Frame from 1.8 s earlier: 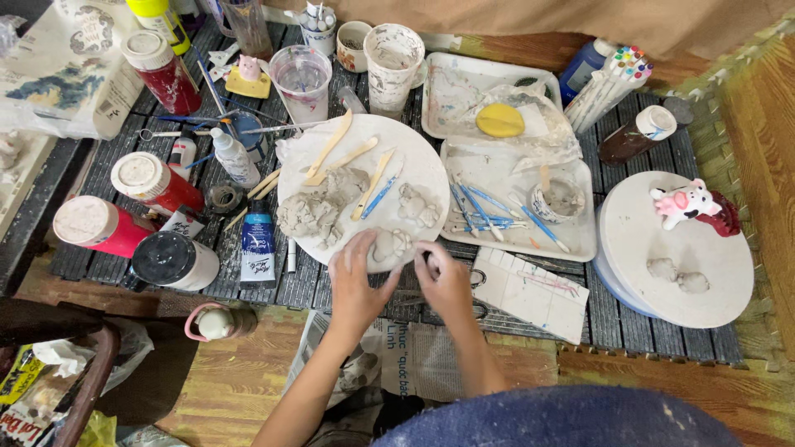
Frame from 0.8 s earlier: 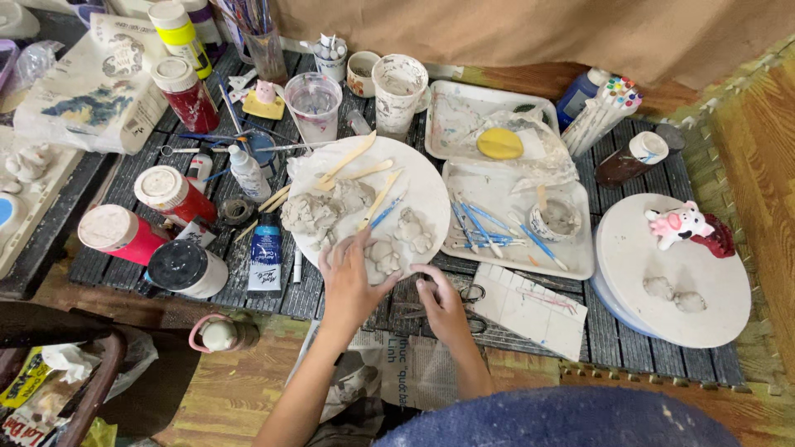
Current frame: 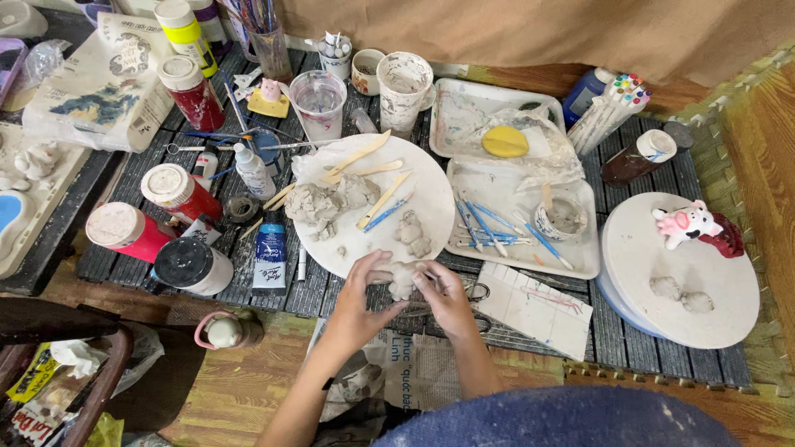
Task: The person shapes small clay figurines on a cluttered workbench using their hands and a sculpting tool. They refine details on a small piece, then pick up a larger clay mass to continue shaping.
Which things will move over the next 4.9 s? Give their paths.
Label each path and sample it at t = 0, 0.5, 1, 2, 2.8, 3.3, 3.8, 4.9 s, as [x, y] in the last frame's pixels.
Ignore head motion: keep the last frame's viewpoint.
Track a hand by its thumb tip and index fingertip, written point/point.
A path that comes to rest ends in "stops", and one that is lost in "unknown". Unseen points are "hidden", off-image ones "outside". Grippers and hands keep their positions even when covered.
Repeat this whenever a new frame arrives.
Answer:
small gray clay figurine: [401, 278] [398, 293] [380, 299] [378, 294] [387, 299] [382, 298] [370, 298] [370, 298]
left hand: [405, 306]/[381, 249] [407, 311]/[381, 260] [382, 318]/[382, 265] [386, 304]/[378, 271] [395, 317]/[390, 262] [396, 319]/[398, 285] [385, 315]/[383, 273] [384, 316]/[379, 278]
right hand: [414, 276]/[409, 269] [392, 305]/[408, 282] [441, 300]/[427, 282] [424, 310]/[399, 297] [420, 301]/[399, 291] [419, 312]/[396, 304] [409, 322]/[394, 300] [414, 330]/[398, 311]

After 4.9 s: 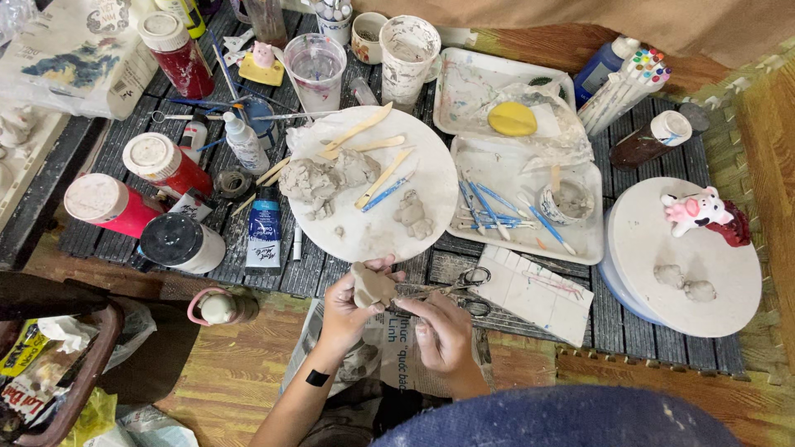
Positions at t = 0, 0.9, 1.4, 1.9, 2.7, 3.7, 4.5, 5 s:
small gray clay figurine: [371, 286] [365, 278] [372, 286] [383, 292] [382, 287] [374, 280] [363, 274] [345, 269]
left hand: [386, 304]/[381, 265] [375, 294]/[375, 259] [383, 305]/[382, 262] [383, 300]/[386, 277] [381, 295]/[384, 282] [375, 287]/[374, 274] [371, 282]/[364, 265] [350, 277]/[343, 260]
right hand: [417, 321]/[401, 300] [399, 323]/[393, 298] [391, 321]/[400, 298] [399, 312]/[408, 299] [402, 317]/[413, 295] [396, 312]/[398, 296] [406, 323]/[394, 283] [428, 313]/[398, 290]

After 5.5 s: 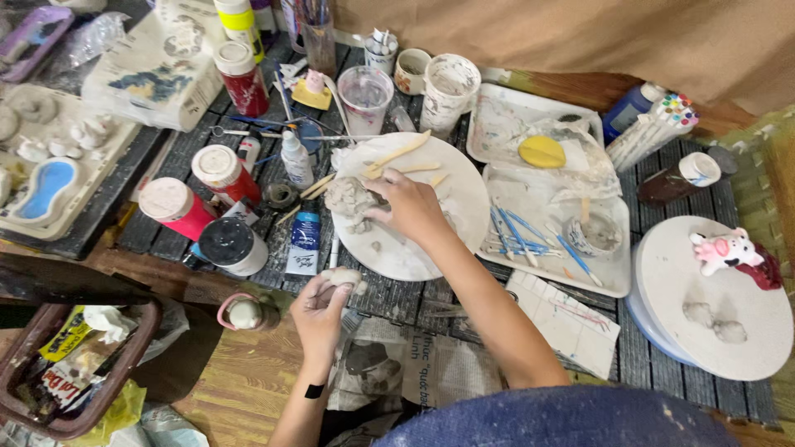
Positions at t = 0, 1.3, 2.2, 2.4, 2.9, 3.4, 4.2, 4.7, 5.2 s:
small gray clay figurine: [345, 279] [401, 255] [369, 276] [398, 271] [415, 262] stops
left hand: [347, 286]/[341, 270] [411, 265]/[397, 244] [376, 282]/[370, 267] [408, 285]/[391, 267] [432, 273]/[413, 257] [424, 272]/[407, 255] [444, 298]/[433, 274] [448, 292]/[441, 281] [438, 304]/[435, 297]
right hand: [367, 212]/[364, 180] [422, 270]/[426, 257] [411, 232]/[419, 225] [405, 186]/[412, 183] [391, 208]/[389, 200] [387, 209]/[391, 204] [472, 250]/[458, 247] [473, 273]/[463, 265] [474, 293]/[473, 284]

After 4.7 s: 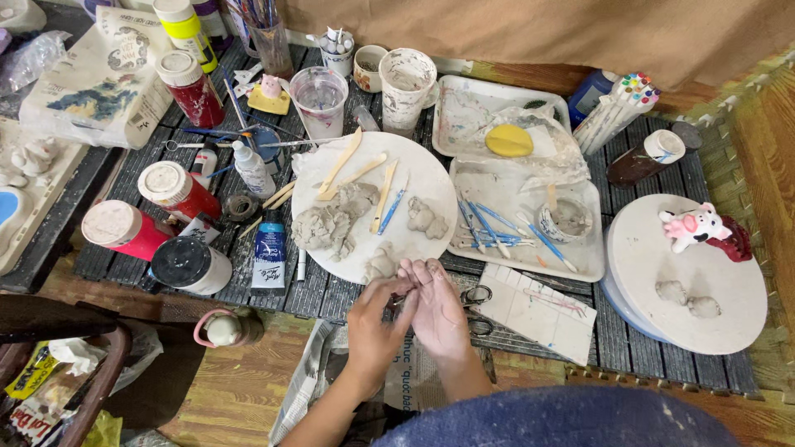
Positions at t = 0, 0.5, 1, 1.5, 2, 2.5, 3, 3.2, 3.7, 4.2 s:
tiny gray clay piece: [405, 288] [407, 305] [413, 308] [418, 306] hidden hidden hidden hidden hidden hidden
left hand: [413, 297]/[406, 286] [405, 310]/[402, 302] [404, 311]/[407, 307] [414, 315]/[414, 304] [461, 289]/[462, 283] [599, 214]/[610, 210] [589, 216]/[585, 214] [592, 208]/[594, 205] [597, 204]/[588, 202] [569, 212]/[566, 210]
right hand: [440, 274]/[429, 267] [442, 295]/[440, 286] [420, 310]/[423, 302] [422, 305]/[424, 301] [524, 301]/[522, 283] [595, 295]/[602, 282] [597, 288]/[601, 279] [597, 290]/[602, 282] [593, 291]/[599, 282] [591, 290]/[597, 283]

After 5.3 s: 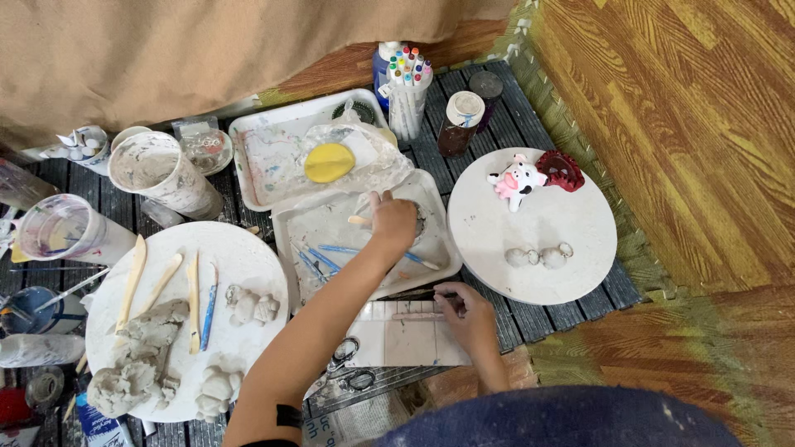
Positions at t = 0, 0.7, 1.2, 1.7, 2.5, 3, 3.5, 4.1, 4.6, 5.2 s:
tiny gray clay piece: hidden [391, 287] [323, 369] [300, 389] [284, 411] [296, 400] [299, 398] [296, 397] [300, 404] [285, 405]
left hand: [404, 218]/[403, 216] [372, 282]/[381, 274] [306, 386]/[321, 374] [284, 407]/[288, 393] [262, 436]/[260, 423] [279, 422]/[289, 413] [280, 426]/[289, 413] [275, 425]/[290, 413] [284, 423]/[302, 409] [266, 428]/[262, 419]
right hand: [438, 299]/[441, 288] [399, 306]/[401, 294] [335, 376]/[337, 365] [313, 391]/[315, 378] [310, 408]/[310, 397] [316, 403]/[327, 375] [324, 398]/[343, 364] [321, 396]/[343, 360] [319, 408]/[340, 366] [310, 410]/[324, 352]

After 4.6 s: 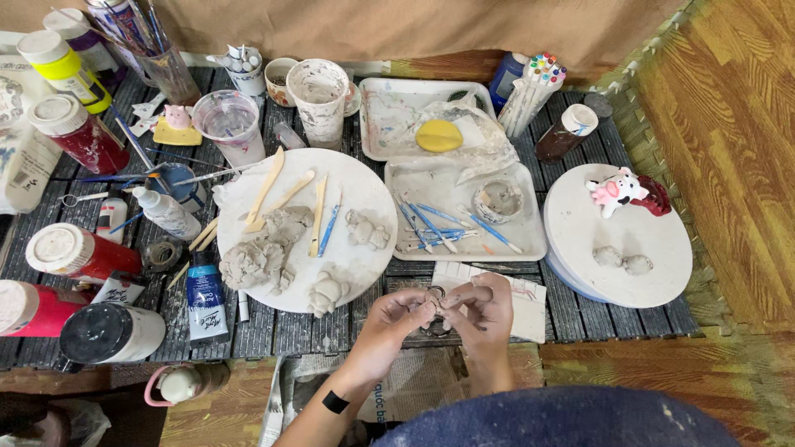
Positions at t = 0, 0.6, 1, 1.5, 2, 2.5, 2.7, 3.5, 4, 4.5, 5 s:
small gray clay figurine: [327, 292] [327, 292] [327, 292] [327, 292] [327, 292] [327, 292] [327, 292] [360, 271] [361, 269] [359, 251] [355, 265]
tiny gray clay piece: [437, 300] [433, 294] [433, 296] [287, 294] [275, 315] [275, 310] [280, 313] [302, 303] [305, 304] [304, 308] [303, 300]
left hand: [429, 308]/[438, 306] [426, 301]/[426, 293] [427, 302]/[426, 294] [290, 303]/[290, 294] [273, 325]/[271, 316] [273, 321]/[272, 311] [281, 319]/[280, 312] [304, 311]/[301, 301] [305, 312]/[300, 302] [304, 314]/[300, 306] [305, 306]/[298, 295]
right hand: [448, 310]/[476, 280] [449, 306]/[458, 268] [447, 307]/[451, 275] [425, 236]/[436, 218] [293, 220]/[278, 203] [292, 221]/[277, 204] [345, 247]/[348, 224] [372, 276]/[384, 264] [381, 270]/[381, 258] [361, 248]/[374, 230] [368, 257]/[368, 239]

